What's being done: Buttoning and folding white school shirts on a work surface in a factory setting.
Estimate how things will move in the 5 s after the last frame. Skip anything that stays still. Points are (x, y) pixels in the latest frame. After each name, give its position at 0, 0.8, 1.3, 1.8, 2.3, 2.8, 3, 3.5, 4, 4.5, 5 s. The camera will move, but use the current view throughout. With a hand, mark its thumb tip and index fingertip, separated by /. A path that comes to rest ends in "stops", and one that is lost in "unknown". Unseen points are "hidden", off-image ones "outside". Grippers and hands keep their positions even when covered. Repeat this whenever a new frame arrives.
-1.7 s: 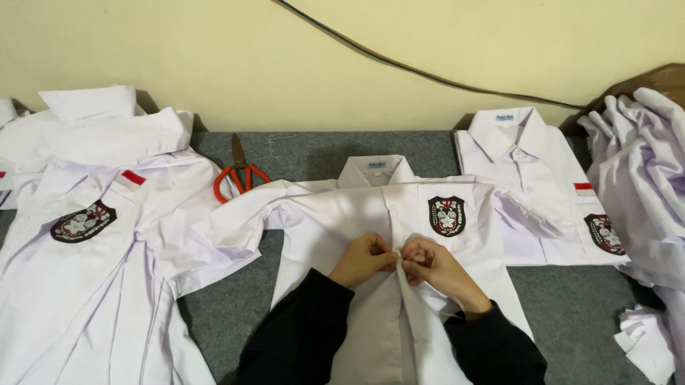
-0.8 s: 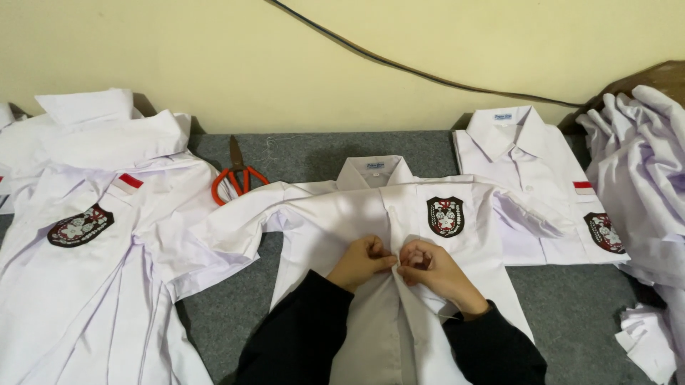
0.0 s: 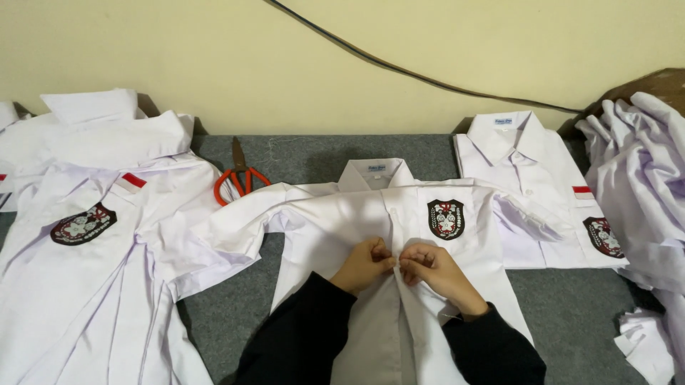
white school shirt with crest badge: (394, 278) (396, 278) (395, 281) (396, 236) stops
left hand: (392, 259)/(377, 255) (375, 256)/(374, 241) (305, 251)/(296, 251) (301, 202)/(292, 205) (369, 242)/(361, 239) (397, 260)/(394, 258) stops
right hand: (400, 263)/(398, 260) (416, 268)/(419, 253) (490, 261)/(498, 260) (478, 196)/(486, 198) (410, 262)/(426, 260) (415, 258)/(413, 256) (415, 251)/(410, 251) (408, 254)/(403, 251) (408, 259)/(407, 249) stops

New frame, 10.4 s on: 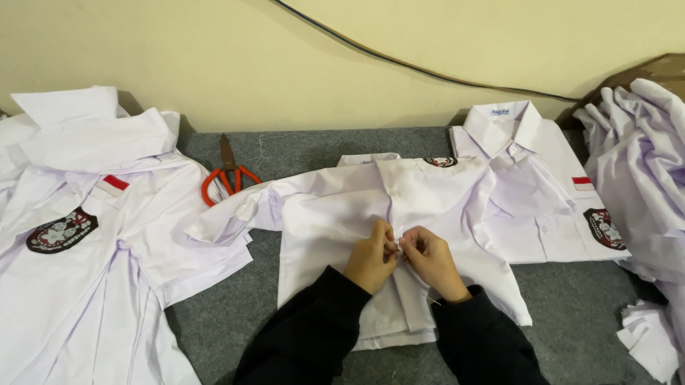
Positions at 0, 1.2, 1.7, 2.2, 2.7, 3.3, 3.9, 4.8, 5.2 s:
white school shirt with crest badge: (394, 225) (394, 224) (393, 224) (394, 225) (394, 225) (394, 224) (394, 223) (393, 237) (394, 251)
left hand: (393, 257)/(390, 240) (394, 253)/(397, 245) (397, 255)/(398, 245) (393, 256)/(387, 245) (397, 260)/(390, 247) (394, 246)/(378, 235) (393, 249)/(380, 236) (294, 293)/(278, 310) (275, 334)/(264, 353)
right hand: (401, 240)/(402, 246) (400, 242)/(401, 241) (400, 241)/(400, 240) (400, 240)/(401, 241) (401, 244)/(401, 244) (400, 250)/(398, 241) (399, 250)/(402, 242) (506, 265)/(534, 256) (552, 311)/(549, 319)

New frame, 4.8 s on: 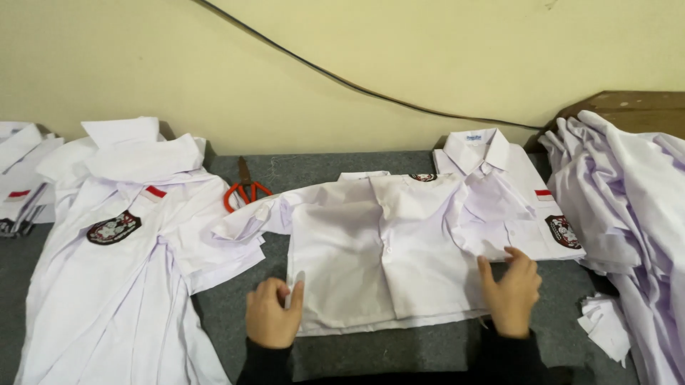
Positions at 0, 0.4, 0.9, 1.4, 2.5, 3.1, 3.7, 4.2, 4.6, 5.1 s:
white school shirt with crest badge: (385, 237) (386, 249) (390, 267) (390, 267) (391, 266) (391, 266) (392, 267) stops
left hand: (303, 284)/(289, 298) (287, 318)/(277, 333) (357, 368)/(350, 351) (369, 364)/(360, 359) (362, 374)/outside (361, 382)/outside (372, 371)/(366, 381) (328, 367)/(333, 379) (242, 194)/(253, 191) (258, 149)/(255, 144)
right hand: (479, 260)/(503, 254) (518, 299)/(517, 306) (497, 339)/(520, 332) (498, 341)/(518, 334) stops

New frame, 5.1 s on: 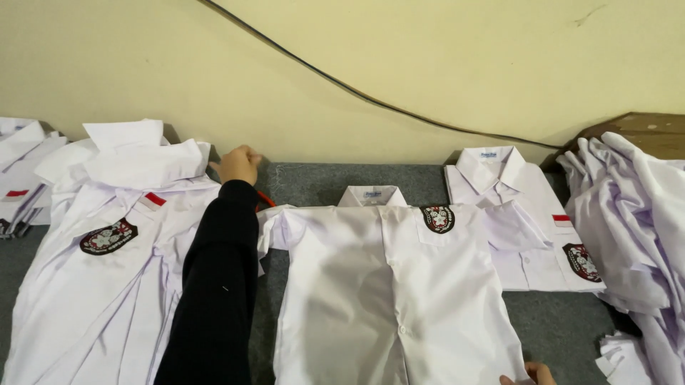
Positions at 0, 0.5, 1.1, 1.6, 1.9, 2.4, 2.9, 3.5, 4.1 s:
white school shirt with crest badge: (392, 291) (396, 289) (395, 297) (398, 321) (382, 321) (380, 327) (381, 348) (378, 340) (380, 335)
left hand: (258, 159)/(256, 153) (259, 164)/(252, 173) (292, 351)/(273, 374) outside outside (277, 289)/(271, 284) (260, 379)/(256, 361) (327, 242)/(320, 233) (339, 237)/(336, 228)
right hand: (501, 369)/(518, 368) (503, 368)/(520, 369) (515, 359)/(528, 370) outside outside (499, 299)/(483, 306) (503, 358)/(512, 359) (451, 252)/(455, 235) (427, 241)/(432, 229)

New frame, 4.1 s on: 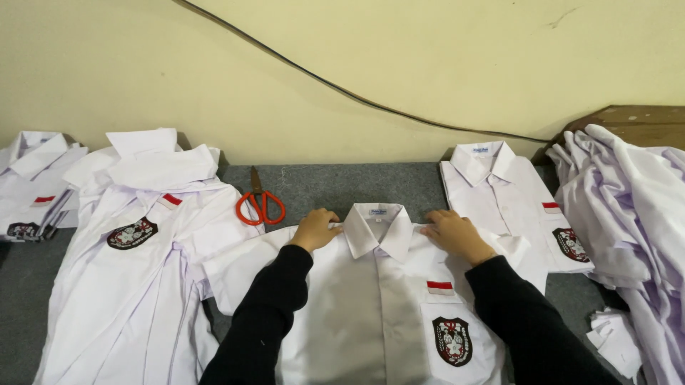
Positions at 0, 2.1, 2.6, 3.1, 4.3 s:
white school shirt with crest badge: (383, 319) hidden (425, 265) (382, 267) (393, 277)

